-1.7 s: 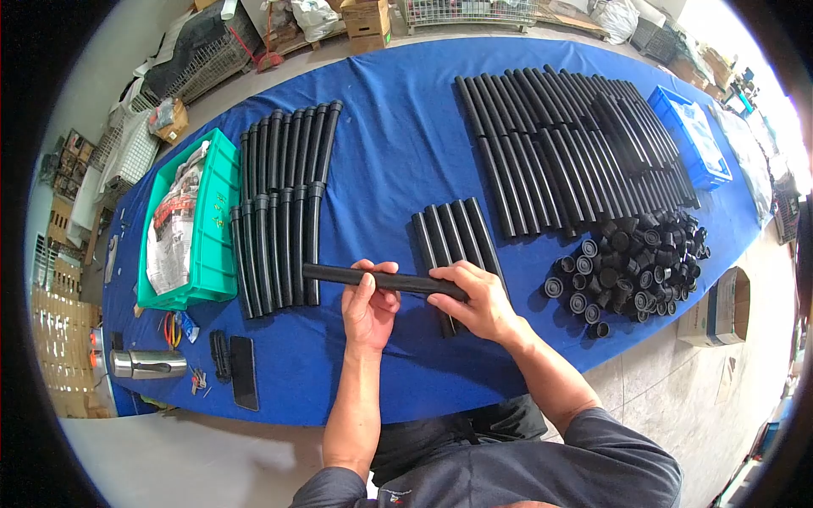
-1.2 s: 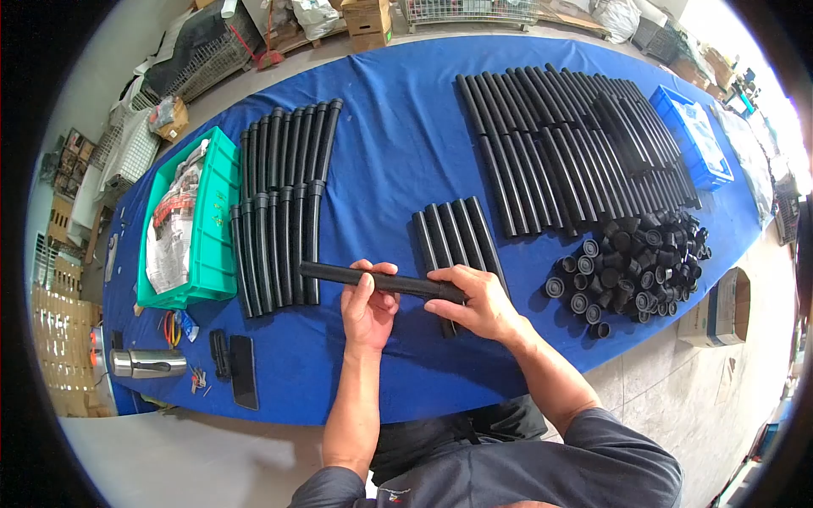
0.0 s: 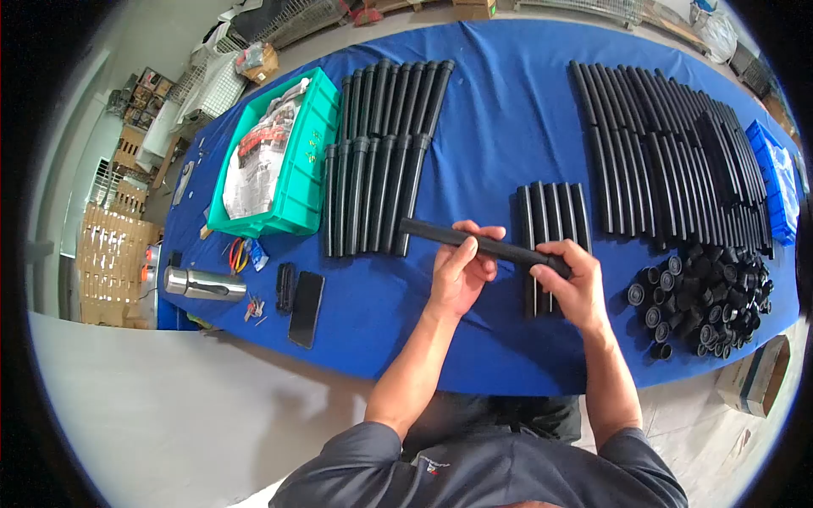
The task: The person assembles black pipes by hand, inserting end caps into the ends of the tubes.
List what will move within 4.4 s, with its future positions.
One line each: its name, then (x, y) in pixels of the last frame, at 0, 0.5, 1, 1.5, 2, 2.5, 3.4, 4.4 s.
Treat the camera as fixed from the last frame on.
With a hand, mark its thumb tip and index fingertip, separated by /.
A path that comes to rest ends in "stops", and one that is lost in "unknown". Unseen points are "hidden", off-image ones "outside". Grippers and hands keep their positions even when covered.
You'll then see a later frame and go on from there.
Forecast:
black pipe with end cap: (485, 245) (518, 236) (547, 261) (399, 82) (398, 81) (394, 91) stops
left hand: (467, 237)/(476, 223) (430, 225)/(431, 206) (501, 297)/(515, 263) (400, 104)/(388, 89) (401, 105)/(391, 94) (399, 105)/(390, 93) (422, 106)/(410, 95) (642, 291)/(653, 272)
right hand: (534, 271)/(540, 254) (573, 242)/(579, 231) (590, 237)/(593, 213) (586, 240)/(587, 207) (586, 247)/(581, 216) (585, 246)/(576, 222) (545, 332)/(543, 332) (531, 341)/(539, 339)

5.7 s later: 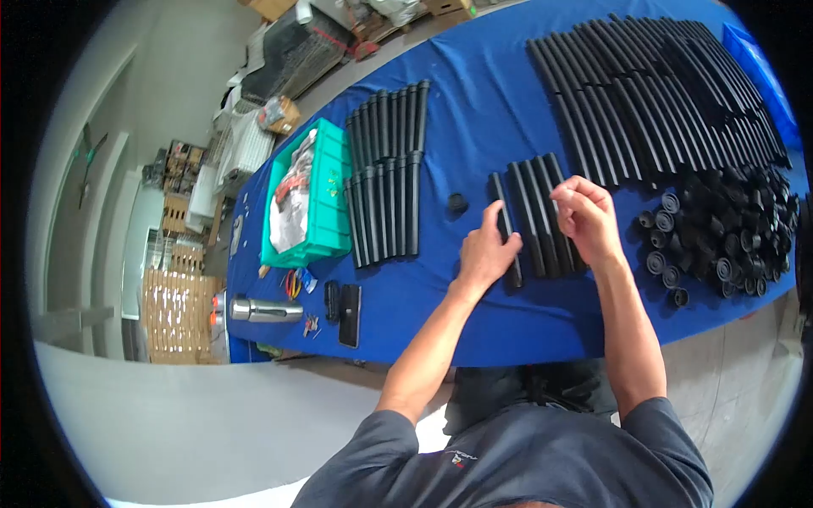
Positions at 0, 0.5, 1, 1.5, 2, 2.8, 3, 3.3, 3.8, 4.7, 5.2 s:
black pipe: (507, 230) (500, 225) (489, 296) (498, 290) (444, 291) (472, 291) (449, 290) (434, 226) (489, 244) (453, 220) (451, 223)
black end cap: (457, 203) (457, 203) (457, 203) (457, 203) (457, 203) (457, 203) (457, 203) (457, 203) (522, 227) (540, 227) (549, 220)
left hand: (516, 237)/(497, 206) (509, 238)/(510, 226) (471, 297)/(470, 289) (479, 294)/(475, 288) (473, 307)/(463, 288) (431, 291)/(460, 292) (430, 272)/(447, 281) (433, 203)/(444, 211) (508, 244)/(507, 254) (426, 218)/(452, 206) (488, 223)/(480, 205)
right hand: (563, 188)/(557, 196) (558, 194)/(551, 198) (503, 314)/(467, 290) (508, 307)/(481, 289) (501, 311)/(475, 258) (496, 308)/(476, 282) (508, 294)/(492, 279) (536, 227)/(516, 224) (512, 241)/(519, 202) (518, 229)/(513, 204) (518, 228)/(514, 204)

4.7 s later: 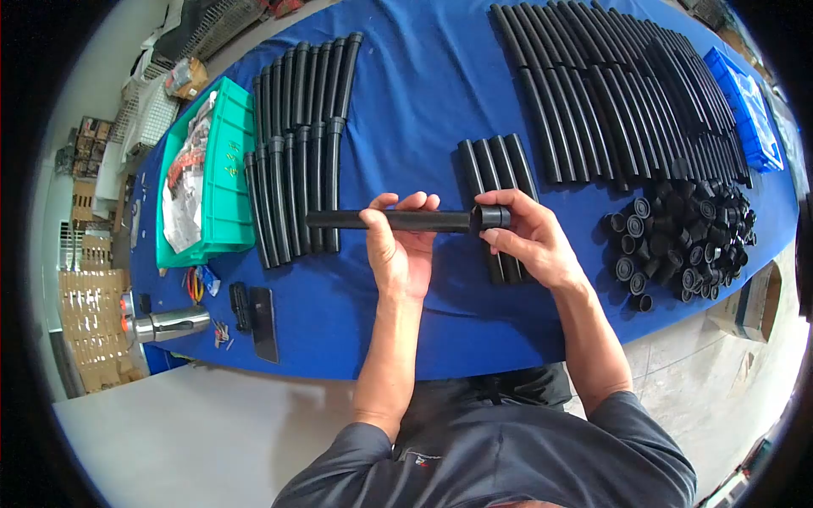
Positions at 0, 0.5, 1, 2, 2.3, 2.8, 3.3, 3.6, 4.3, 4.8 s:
black pipe: (400, 220) (398, 222) (395, 219) (421, 213) (420, 214) (419, 214) (417, 216) stops
black end cap: (492, 218) (504, 212) (501, 215) (520, 212) (521, 212) (519, 211) (517, 218) (517, 216) (501, 222) (498, 230)
left hand: (360, 215)/(394, 196) (448, 226)/(435, 199) (452, 222)/(439, 202) (388, 210)/(395, 196) (388, 212)/(394, 198) (394, 213)/(397, 195) (394, 214)/(397, 198) (393, 212)/(396, 196) (404, 213)/(406, 196) (409, 217)/(412, 199)
right hand: (487, 233)/(478, 199) (486, 231)/(479, 198) (479, 235)/(478, 206) (490, 229)/(494, 204) (489, 226)/(496, 202) (485, 229)/(490, 203) (485, 235)/(490, 210) (482, 235)/(485, 209) (468, 246)/(478, 201) (475, 247)/(481, 221)

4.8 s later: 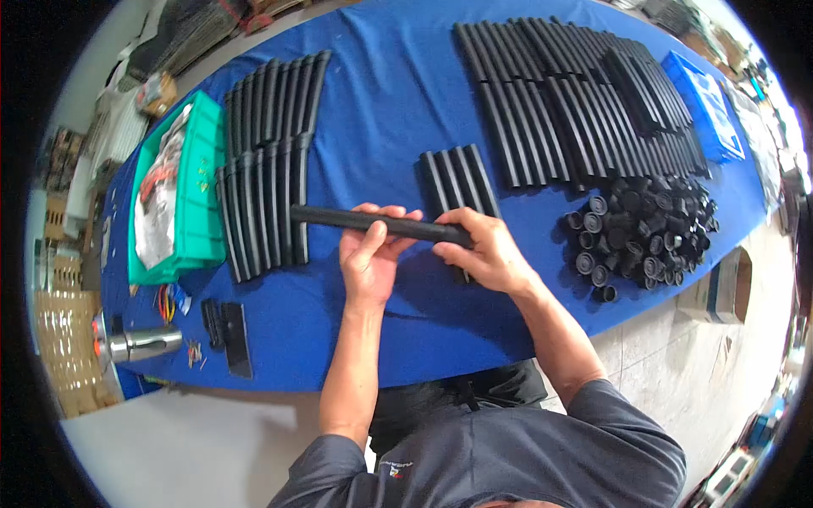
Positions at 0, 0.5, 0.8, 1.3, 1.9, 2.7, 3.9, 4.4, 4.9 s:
black pipe: (380, 224) (385, 225) (385, 218) (375, 223) (374, 225) (382, 225) (388, 224) (386, 214) (399, 203)
black end cap: (460, 236) (462, 238) (463, 237) (457, 239) (456, 240) (463, 244) (464, 244) (466, 240) (476, 227)
left hand: (376, 224)/(378, 207) (375, 225)/(374, 207) (378, 220)/(378, 202) (376, 221)/(375, 208) (376, 221)/(375, 205) (361, 217)/(371, 206) (365, 219)/(372, 202) (356, 203)/(370, 195) (381, 192)/(393, 186)
right hand: (439, 249)/(444, 225) (439, 249)/(445, 226) (439, 246)/(445, 220) (434, 249)/(440, 223) (435, 246)/(439, 220) (437, 254)/(436, 223) (438, 254)/(437, 219) (442, 248)/(445, 214) (447, 237)/(453, 211)

